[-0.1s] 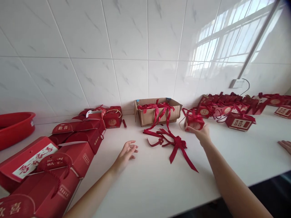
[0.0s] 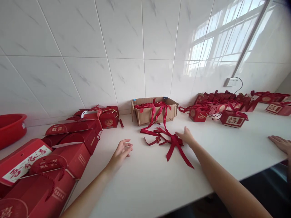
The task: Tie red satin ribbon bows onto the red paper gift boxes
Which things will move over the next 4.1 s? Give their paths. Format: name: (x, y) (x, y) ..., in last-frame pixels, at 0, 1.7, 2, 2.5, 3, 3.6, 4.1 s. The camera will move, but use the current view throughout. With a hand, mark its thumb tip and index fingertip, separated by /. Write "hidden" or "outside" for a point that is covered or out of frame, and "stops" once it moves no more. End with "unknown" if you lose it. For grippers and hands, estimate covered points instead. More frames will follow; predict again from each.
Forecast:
red double-happiness gift box with red rope handle: (36, 196) hidden (143, 170) (143, 151) (142, 150) (144, 152) (144, 153)
red satin ribbon: (174, 144) (170, 155) (171, 147) (165, 132) (157, 130) (152, 132) (150, 132)
right hand: (174, 130)/(181, 124) (168, 159)/(167, 160) (169, 153)/(169, 153) (161, 130)/(165, 130) (157, 131)/(164, 133) (151, 133)/(161, 134) (150, 135)/(159, 137)

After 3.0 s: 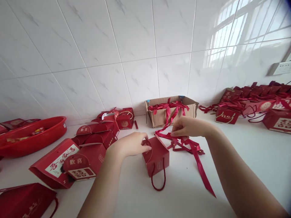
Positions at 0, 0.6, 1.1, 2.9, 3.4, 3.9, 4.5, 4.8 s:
red satin ribbon: (172, 136) (167, 139) (164, 138) (157, 146) (156, 150) (157, 152) stops
left hand: (150, 147)/(147, 144) (155, 150)/(151, 144) (159, 142)/(159, 142) unknown
right hand: (172, 136)/(180, 139) (165, 139)/(177, 141) (164, 140)/(175, 143) (153, 132)/(159, 138) (149, 140)/(156, 146) (150, 143)/(155, 149) (149, 143)/(153, 148) (151, 142)/(156, 146)

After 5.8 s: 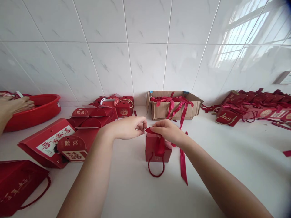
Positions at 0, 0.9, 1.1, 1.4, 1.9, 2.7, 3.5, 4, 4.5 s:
red satin ribbon: (159, 142) (158, 145) (153, 135) (145, 118) (141, 120) (144, 120) (162, 129) stops
left hand: (143, 133)/(145, 130) (145, 132)/(148, 130) (142, 128)/(146, 124) (135, 101)/(134, 97) (116, 92)/(112, 86) (115, 92)/(114, 86) (145, 141)/(144, 140) (131, 131)/(130, 130) unknown
right hand: (151, 130)/(160, 136) (149, 132)/(151, 139) (154, 126)/(154, 132) (171, 130)/(170, 129) (176, 139)/(167, 134) (178, 147)/(177, 143) (179, 135)/(180, 137) (182, 132)/(189, 133) (199, 115)/(201, 123)

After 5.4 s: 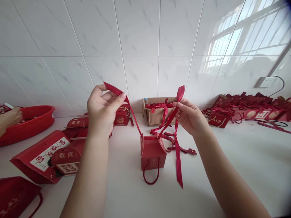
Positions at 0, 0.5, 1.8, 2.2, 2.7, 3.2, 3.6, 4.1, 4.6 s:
red double-happiness gift box with red rope handle: (153, 153) (153, 154) (161, 168) stops
red satin ribbon: (159, 134) (164, 131) (164, 147) (166, 149) (161, 118) (160, 127) (163, 152) (162, 158) (161, 156)
left hand: (127, 97)/(116, 93) (133, 95)/(131, 92) (158, 109)/(147, 84) (164, 114)/(150, 91) (157, 117)/(153, 103) (153, 122)/(150, 109) (116, 148)/(113, 127) (135, 155)/(134, 144) (159, 161)/(158, 156)
right hand: (178, 105)/(178, 102) (184, 101)/(184, 102) (184, 104)/(179, 101) (172, 113)/(170, 120) (169, 120)/(161, 120) (175, 127)/(162, 124) (216, 147)/(214, 152) (203, 147)/(199, 147) (167, 149)/(172, 160)

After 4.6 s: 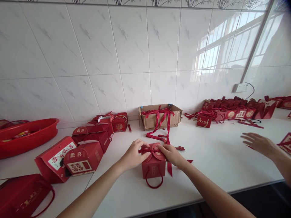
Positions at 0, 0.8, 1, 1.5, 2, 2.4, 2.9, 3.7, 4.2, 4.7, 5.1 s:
red satin ribbon: (152, 149) (152, 149) (150, 149) (150, 149) (152, 151) (152, 151) (151, 151) (152, 144) (151, 144) (150, 150) (151, 157)
left hand: (150, 152)/(150, 149) (148, 151)/(149, 149) (148, 150)/(148, 148) (148, 152)/(148, 149) (148, 152)/(142, 150) (145, 150)/(140, 149) (142, 150)/(144, 156) (150, 150)/(156, 145) (151, 149)/(153, 141) (135, 155)/(136, 154) (136, 182)/(140, 185)
right hand: (157, 144)/(162, 153) (158, 143)/(160, 147) (154, 153)/(151, 138) (154, 156)/(153, 148) (156, 146)/(157, 144) (162, 148)/(169, 147) (164, 145)/(166, 154) (154, 150)/(155, 151) (153, 147)/(155, 150) (161, 146)/(162, 151) (162, 145)/(162, 151)

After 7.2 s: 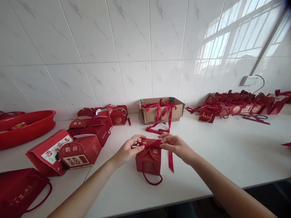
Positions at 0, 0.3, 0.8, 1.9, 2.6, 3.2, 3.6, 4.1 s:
red double-happiness gift box with red rope handle: (149, 158) (149, 159) (151, 159) (148, 159) (206, 120) (217, 122) stops
red satin ribbon: (151, 145) (150, 145) (152, 146) (152, 146) (209, 113) (217, 113) stops
left hand: (145, 145)/(145, 141) (146, 146)/(143, 148) (146, 148)/(146, 144) (144, 142)/(142, 144) (138, 139)/(140, 140) (146, 152)/(145, 148) (143, 143)/(143, 139) (98, 136)/(84, 130)
right hand: (160, 146)/(162, 147) (158, 143)/(163, 150) (159, 150)/(162, 155) (160, 179)/(162, 133) (201, 126)/(221, 121) (191, 135)/(194, 134) (168, 127)/(171, 129) (175, 125)/(173, 127)

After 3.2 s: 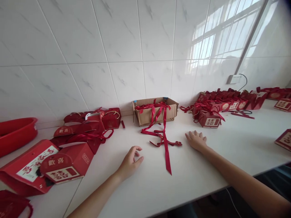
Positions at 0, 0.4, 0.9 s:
left hand: (142, 157)/(141, 152) (138, 147)/(138, 142) (88, 144)/(71, 138)
right hand: (187, 134)/(189, 133) (164, 128)/(166, 129) (170, 126)/(168, 127)

